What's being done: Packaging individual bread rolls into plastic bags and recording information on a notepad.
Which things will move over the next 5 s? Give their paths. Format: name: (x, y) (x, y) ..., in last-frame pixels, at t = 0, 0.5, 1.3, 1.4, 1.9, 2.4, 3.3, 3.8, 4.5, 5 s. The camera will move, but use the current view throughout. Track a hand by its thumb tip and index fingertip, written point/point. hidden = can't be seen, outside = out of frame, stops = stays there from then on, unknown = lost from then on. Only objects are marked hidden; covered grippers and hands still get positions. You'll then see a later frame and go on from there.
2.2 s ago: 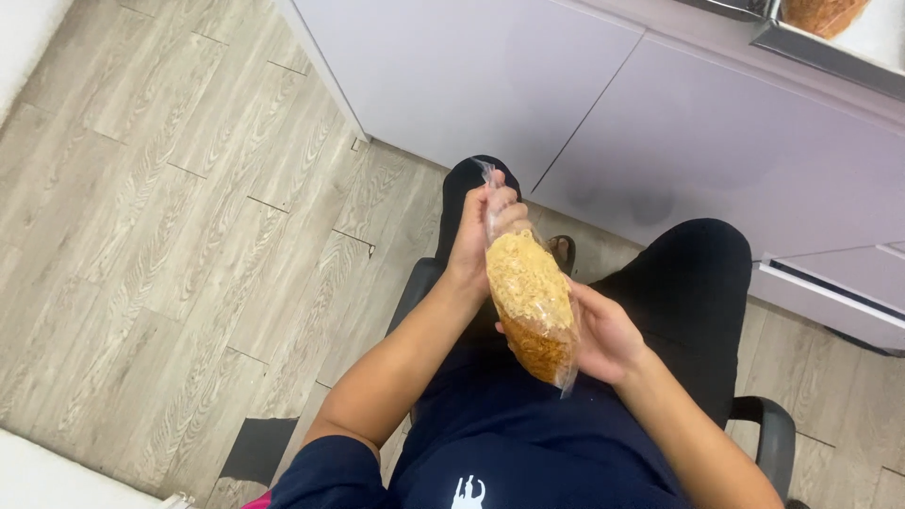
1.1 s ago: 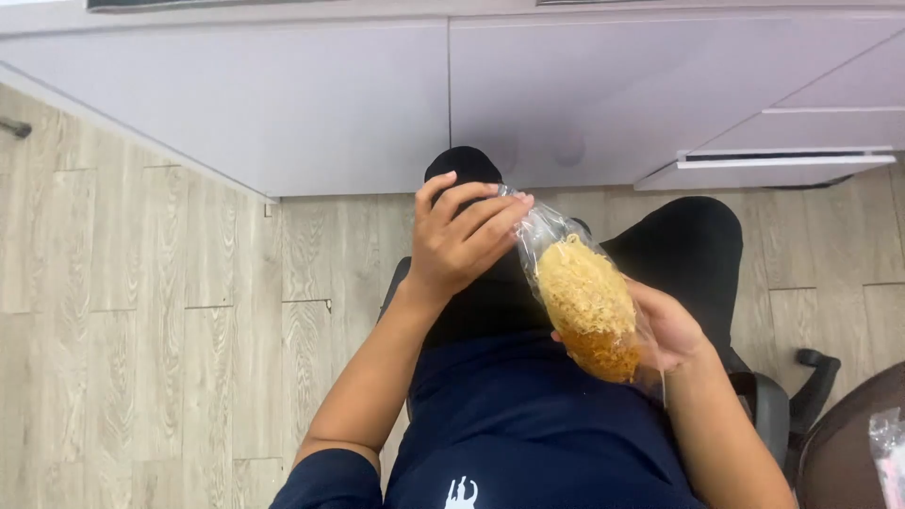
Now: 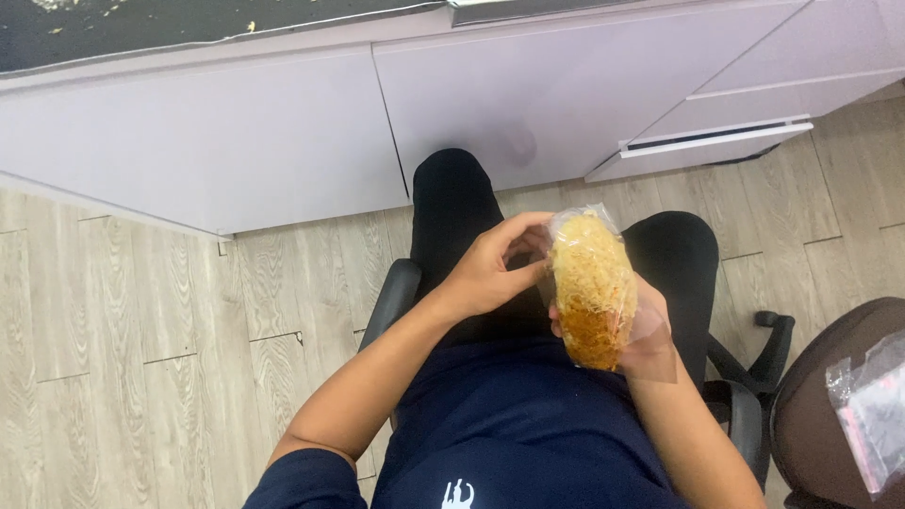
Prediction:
bagged two-tone floss bread roll: (593, 290) (513, 296) (458, 292) (455, 291) (493, 275) (539, 262) (609, 306) (580, 314) (494, 325) (485, 315)
left hand: (555, 264)/(558, 217) (467, 282)/(461, 224) (407, 306)/(412, 267) (411, 303)/(415, 266) (451, 268)/(458, 241) (506, 241)/(520, 227) (598, 263)/(627, 265) (556, 283)/(578, 258) (453, 312)/(476, 289) (449, 304)/(472, 279)
right hand: (607, 263)/(566, 266) (525, 267)/(492, 277) (477, 258)/(465, 265) (477, 258)/(464, 267) (524, 249)/(501, 246) (580, 239)/(561, 236) (678, 269)/(701, 223) (623, 254)/(626, 231) (503, 248)/(485, 253) (501, 233)/(477, 219)

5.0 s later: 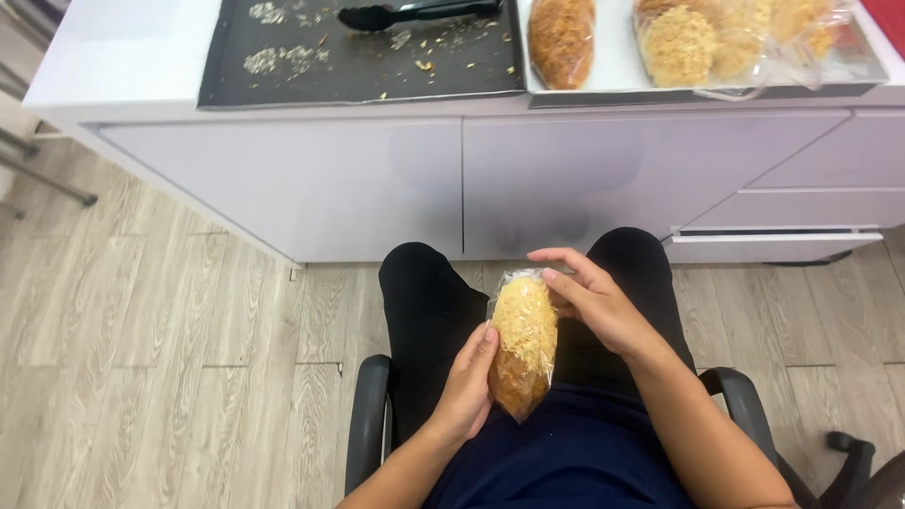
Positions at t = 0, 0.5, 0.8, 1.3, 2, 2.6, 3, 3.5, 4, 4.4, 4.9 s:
bagged two-tone floss bread roll: (523, 346) (559, 335) (570, 317) (595, 296) (567, 286) (536, 288) (485, 300) (458, 333) (491, 325) (542, 316) (602, 322)
left hand: (493, 330)/(515, 316) (531, 308)/(552, 303) (547, 283)/(575, 286) (570, 255)/(591, 268) (543, 249)/(578, 265) (508, 262)/(536, 270) (446, 283)/(481, 280) (414, 317)/(452, 298) (458, 301)/(496, 290) (515, 280)/(564, 299) (588, 278)/(615, 288)
right hand: (545, 274)/(526, 262) (590, 257)/(570, 247) (665, 217)/(647, 205) outside outside outside outside (742, 186)/(740, 204) (551, 330)/(578, 347) (595, 345)/(630, 364) (659, 369)/(651, 356)

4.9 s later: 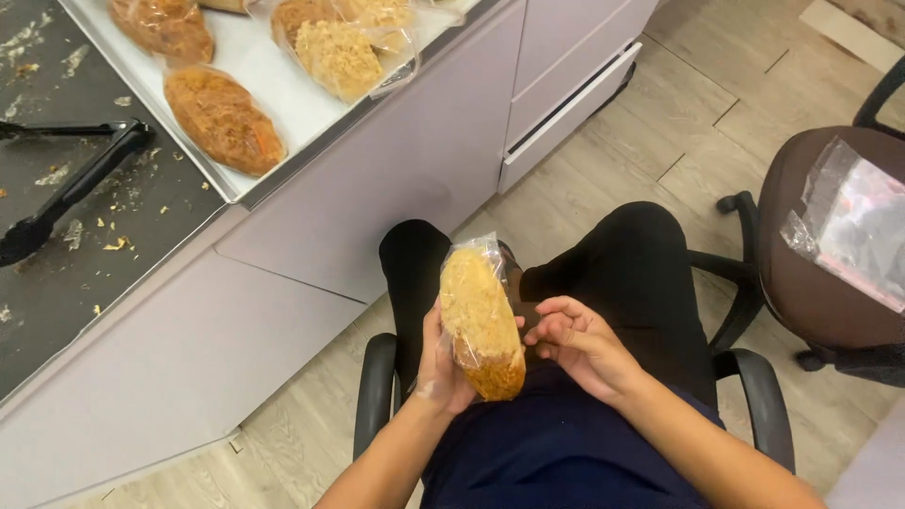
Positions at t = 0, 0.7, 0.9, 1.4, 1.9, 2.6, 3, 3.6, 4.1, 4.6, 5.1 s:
bagged two-tone floss bread roll: (481, 322) (442, 370) (435, 386) (411, 442) outside (415, 467) (423, 396) (471, 294) (451, 157) (269, 43) (265, 69)
left hand: (440, 299)/(471, 281) (416, 358)/(450, 332) (402, 372)/(443, 335) (360, 463)/(407, 371) (342, 508)/(361, 473) (351, 466)/(407, 385) (388, 426)/(418, 359) (411, 302)/(424, 272) (373, 314)/(370, 268) (329, 366)/(335, 315) (296, 435)/(312, 379)
right hand: (550, 322)/(540, 310) (512, 334)/(508, 337) (487, 337)/(478, 343) (419, 401)/(421, 407) (394, 481)/(394, 475) (428, 453)/(437, 445) (444, 406)/(452, 402) (487, 278)/(462, 269) (448, 125)/(420, 134) outside/(223, 20) (202, 4)/(242, 20)

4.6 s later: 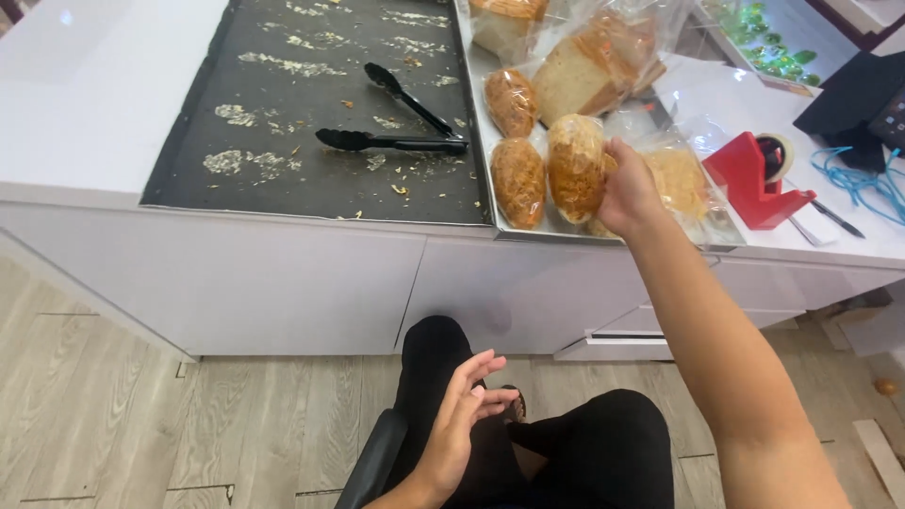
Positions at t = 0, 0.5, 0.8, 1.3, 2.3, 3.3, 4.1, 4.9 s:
bagged two-tone floss bread roll: (575, 168) (563, 178) (564, 183) (557, 170) stops
red tape dispenser: (755, 181) (755, 181) (755, 181) (755, 181) (760, 188) (736, 129) stops
small spiral notepad: (816, 226) (816, 226) (816, 226) (816, 226) (816, 226) (816, 226) (794, 220) (756, 216)
black pen: (837, 219) (837, 219) (837, 219) (837, 219) (837, 219) (837, 219) (858, 221) outside
left hand: (476, 388)/(493, 354) (417, 418)/(444, 386) (444, 405)/(471, 378) (503, 367)/(530, 358) (585, 355)/(597, 356) (508, 390)/(515, 375) (564, 337)/(587, 342) (561, 392)/(570, 402)
right hand: (608, 139)/(579, 145) (606, 141)/(589, 153) (598, 153)/(593, 181) (604, 161)/(595, 156) (748, 212)/(779, 205) (838, 192)/(832, 183) (831, 216)/(848, 220) unknown

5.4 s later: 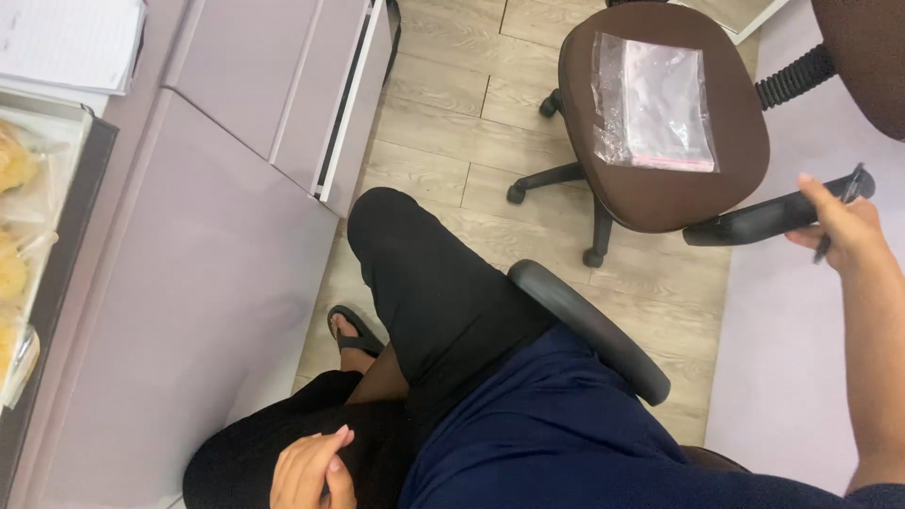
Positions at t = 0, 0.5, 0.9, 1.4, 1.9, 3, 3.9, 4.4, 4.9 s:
small spiral notepad: (68, 40) (68, 40) (68, 40) (78, 22) (107, 36) (92, 37) (96, 31) stops
black pen: (840, 212) (551, 106) outside outside outside outside outside stops
left hand: (322, 454)/(345, 432) (295, 368)/(304, 344) (251, 184)/(220, 136) (210, 114)/(96, 34) (226, 93)/(128, 23) (204, 80)/(101, 24) (203, 81)/(104, 24) (197, 78)/(109, 23) (195, 79)/(103, 22)

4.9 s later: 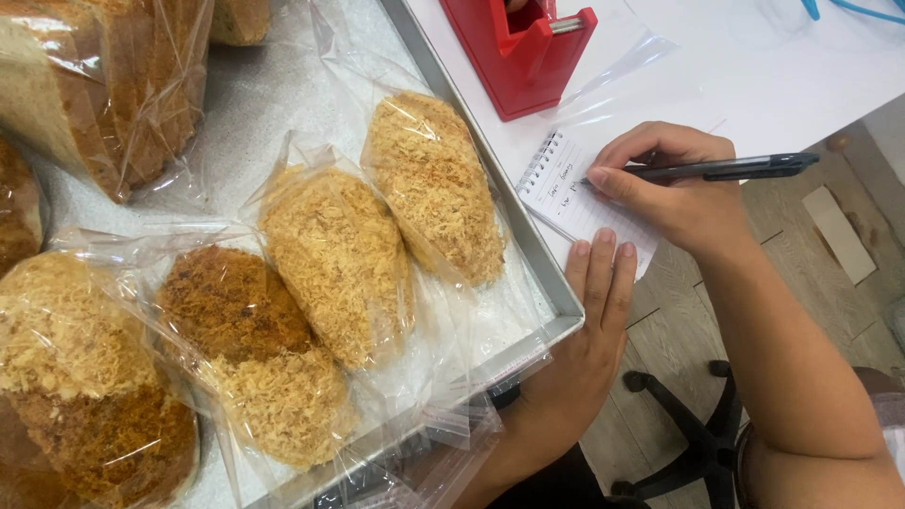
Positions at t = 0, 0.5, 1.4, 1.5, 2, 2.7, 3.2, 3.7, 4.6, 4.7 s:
black pen: (703, 171) (705, 170) (707, 161) (708, 168) (724, 190) (696, 192) (697, 191) (698, 188) stops
right hand: (587, 180)/(597, 175) (592, 173)/(606, 171) (593, 162)/(606, 160) (595, 162)/(608, 162) (598, 206)/(611, 199) (581, 212)/(587, 206) (581, 209)/(590, 203) (584, 202)/(595, 197) (586, 193)/(600, 193) (591, 190)/(603, 188)

